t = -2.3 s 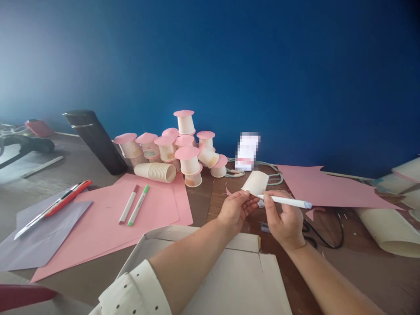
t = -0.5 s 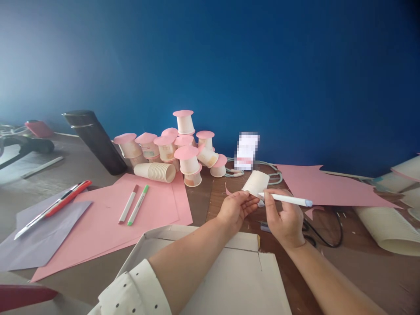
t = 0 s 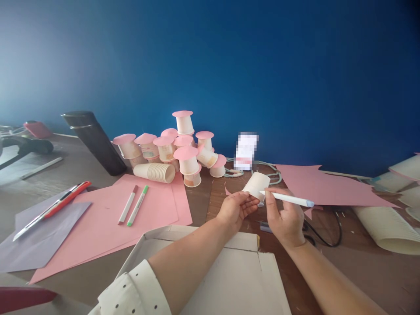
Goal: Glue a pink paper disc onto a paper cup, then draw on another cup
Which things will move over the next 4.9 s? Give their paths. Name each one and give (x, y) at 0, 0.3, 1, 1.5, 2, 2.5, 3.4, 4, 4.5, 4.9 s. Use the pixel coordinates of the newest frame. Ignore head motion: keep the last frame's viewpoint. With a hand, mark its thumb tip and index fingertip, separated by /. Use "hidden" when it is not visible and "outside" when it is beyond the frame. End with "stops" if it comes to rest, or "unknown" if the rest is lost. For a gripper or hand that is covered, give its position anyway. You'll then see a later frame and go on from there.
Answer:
white marker with pale blue end: (287, 199) (288, 199) (285, 199) (296, 198) (288, 201) (286, 199) (284, 199) (284, 200) (283, 200) (279, 200)
left hand: (249, 192)/(251, 195) (249, 192)/(251, 195) (247, 192)/(250, 194) (246, 192)/(249, 193) (248, 192)/(249, 194) (249, 192)/(250, 195) (252, 192)/(253, 196) (255, 191)/(253, 197) (258, 194)/(256, 201) (258, 195)/(256, 201)
right hand: (268, 194)/(267, 191) (269, 195)/(267, 191) (266, 197)/(265, 195) (276, 193)/(275, 187) (268, 196)/(269, 190) (268, 194)/(268, 190) (266, 196)/(265, 191) (265, 196)/(265, 190) (265, 196)/(264, 190) (262, 198)/(260, 194)

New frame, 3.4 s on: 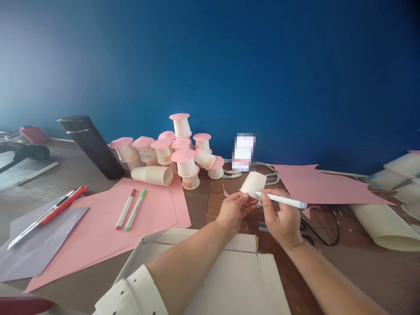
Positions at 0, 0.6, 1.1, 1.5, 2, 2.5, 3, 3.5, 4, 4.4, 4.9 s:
left hand: (250, 192)/(250, 197) (252, 192)/(251, 198) (256, 195)/(253, 201) (256, 196)/(254, 202) (256, 198)/(255, 204) (253, 198)/(253, 201) (256, 198)/(255, 202) (255, 196)/(254, 201) (253, 193)/(250, 198) stops

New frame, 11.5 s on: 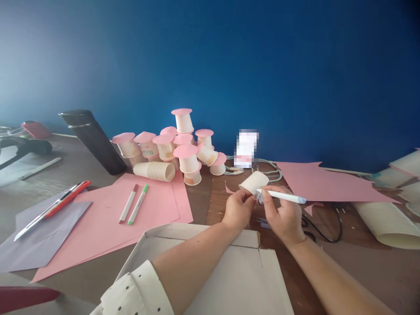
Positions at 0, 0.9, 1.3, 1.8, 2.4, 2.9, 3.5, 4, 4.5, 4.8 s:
white paper cup: (254, 183) (253, 182) (254, 182) (254, 181) (253, 181) (255, 180) (255, 179) (258, 176) (252, 169) (250, 170)
white marker with pale blue end: (282, 195) (287, 196) (282, 196) (280, 196) (287, 196) (285, 196) (279, 193) (287, 194) (283, 178) (286, 183)
left hand: (256, 196)/(257, 198) (255, 189)/(252, 195) (257, 190)/(252, 195) (254, 188)/(251, 194) (253, 187)/(251, 193) (254, 188)/(252, 193) (255, 188)/(252, 193) (259, 183)/(254, 187) (252, 179)/(249, 180) (251, 179)/(249, 180)
right hand: (264, 193)/(263, 189) (268, 192)/(268, 187) (264, 193)/(264, 189) (263, 194)/(262, 189) (268, 191)/(267, 187) (267, 192)/(266, 186) (266, 192)/(266, 187) (273, 191)/(271, 184) (271, 176)/(268, 170) (274, 179)/(271, 174)

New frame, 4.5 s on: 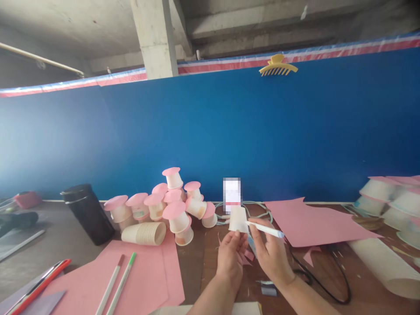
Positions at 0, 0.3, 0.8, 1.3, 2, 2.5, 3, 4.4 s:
white marker with pale blue end: (265, 229) (270, 233) (264, 237) (266, 240) (266, 240) (254, 242) (255, 253) (260, 234)
right hand: (254, 228)/(251, 221) (258, 230)/(256, 224) (253, 234)/(250, 227) (253, 235)/(251, 227) (254, 236)/(251, 227) (244, 237)/(241, 226) (245, 245)/(240, 233) (250, 235)/(247, 228)

